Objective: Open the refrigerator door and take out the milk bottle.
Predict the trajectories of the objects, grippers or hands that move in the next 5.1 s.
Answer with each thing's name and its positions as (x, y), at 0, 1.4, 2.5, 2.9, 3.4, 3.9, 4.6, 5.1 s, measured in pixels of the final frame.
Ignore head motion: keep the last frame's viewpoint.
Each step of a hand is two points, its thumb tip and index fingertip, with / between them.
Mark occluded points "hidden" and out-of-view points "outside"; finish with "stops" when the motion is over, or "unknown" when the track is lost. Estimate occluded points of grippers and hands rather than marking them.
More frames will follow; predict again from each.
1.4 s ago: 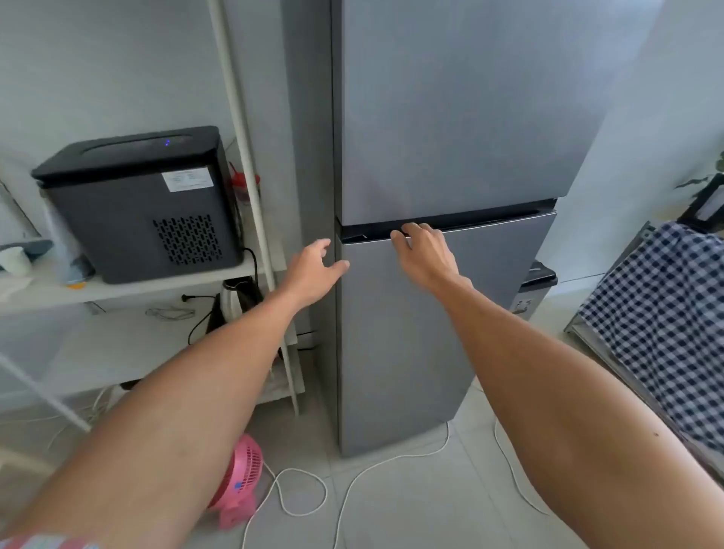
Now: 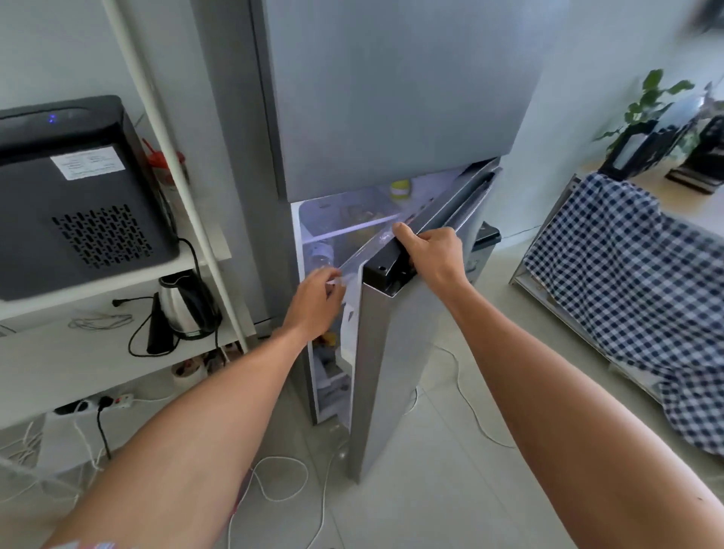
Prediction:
gray lower refrigerator door: (416, 323) (566, 330) (571, 320) (595, 353) (544, 399) (384, 374) (358, 321) (371, 317)
white plastic milk bottle: hidden (573, 385) (554, 375) (550, 379) (440, 361) (304, 324) (256, 289) (260, 286)
blue bottle cap: hidden (594, 350) (516, 339) (533, 310) (432, 288) (305, 258) (248, 226) (249, 222)
left hand: (341, 282)/(342, 278) (576, 338)/(574, 332) (529, 329)/(520, 357) (512, 308)/(524, 356) (409, 295)/(421, 324) (286, 265)/(295, 296) (233, 241)/(229, 269) (232, 239)/(230, 268)
right hand: (397, 227)/(427, 256) outside (723, 300)/outside (709, 313)/(711, 292) (577, 313)/(585, 322) (392, 285)/(416, 270) (338, 259)/(323, 218) (329, 264)/(314, 213)

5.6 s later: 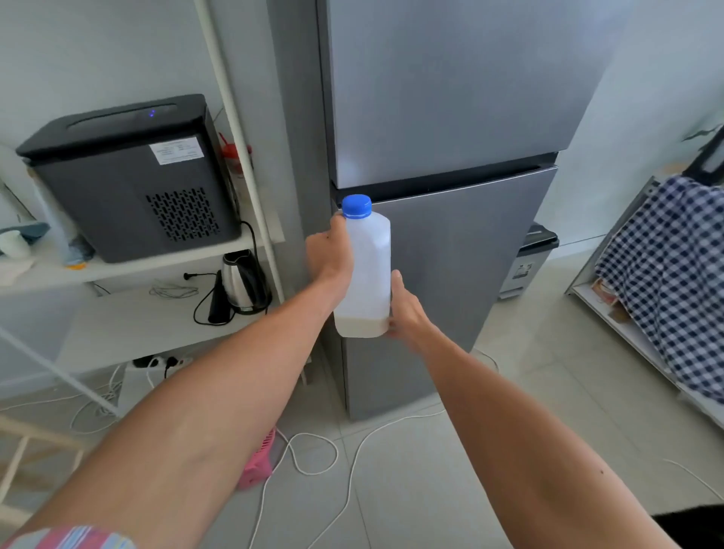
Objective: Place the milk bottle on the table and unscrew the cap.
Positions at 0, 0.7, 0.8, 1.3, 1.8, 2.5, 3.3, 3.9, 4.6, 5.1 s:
white plastic milk bottle: (363, 272) (543, 317) (576, 331) outside hidden hidden hidden hidden hidden hidden
blue bottle cap: (356, 206) (569, 250) (613, 265) outside hidden hidden hidden hidden hidden hidden
left hand: (342, 216)/(336, 248) (554, 252)/(526, 279) (593, 263)/(565, 292) outside unknown
right hand: (392, 276)/(372, 299) (581, 333)/(541, 341) (617, 354)/(570, 359) outside unknown

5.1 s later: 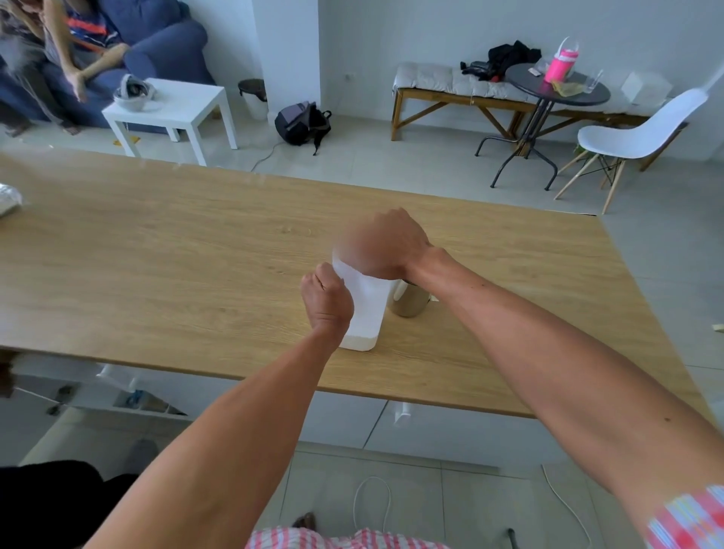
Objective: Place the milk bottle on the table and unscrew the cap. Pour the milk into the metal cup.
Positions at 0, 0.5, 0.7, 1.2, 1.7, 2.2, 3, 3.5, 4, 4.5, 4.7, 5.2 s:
white plastic milk bottle: (362, 300) (362, 299) (363, 299) (363, 297) (364, 298) (363, 296) (364, 296) (363, 290) (349, 304) (351, 300) (347, 295) (344, 286)
blue bottle cap: hidden (360, 244) (361, 242) (371, 223) (425, 311) (413, 343) stops
left hand: (328, 273)/(330, 288) (326, 273)/(330, 288) (325, 274)/(330, 290) (321, 274)/(332, 289) (328, 276)/(329, 289) (329, 275)/(329, 286) (331, 272)/(332, 288) (358, 228)/(350, 252) (374, 244)/(361, 263) (380, 246)/(367, 265) (382, 246)/(370, 265) (386, 242)/(373, 258)
right hand: (350, 235)/(364, 243) (353, 247)/(345, 228) (348, 244)/(369, 237) (357, 231)/(354, 216) (412, 315)/(425, 295) (410, 335)/(423, 322) (433, 304)/(425, 308) (433, 305)/(424, 306) (434, 300)/(421, 305) stops

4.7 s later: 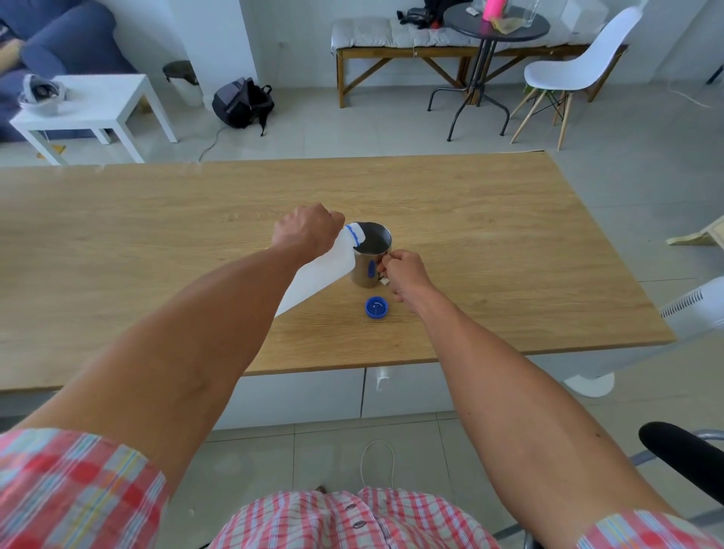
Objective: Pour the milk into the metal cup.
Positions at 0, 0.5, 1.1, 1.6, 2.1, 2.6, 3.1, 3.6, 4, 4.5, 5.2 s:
white plastic milk bottle: (301, 272) (296, 263) (293, 260) (293, 258) (293, 256) stops
left hand: (327, 215)/(319, 236) (331, 210)/(321, 229) (333, 211)/(323, 225) stops

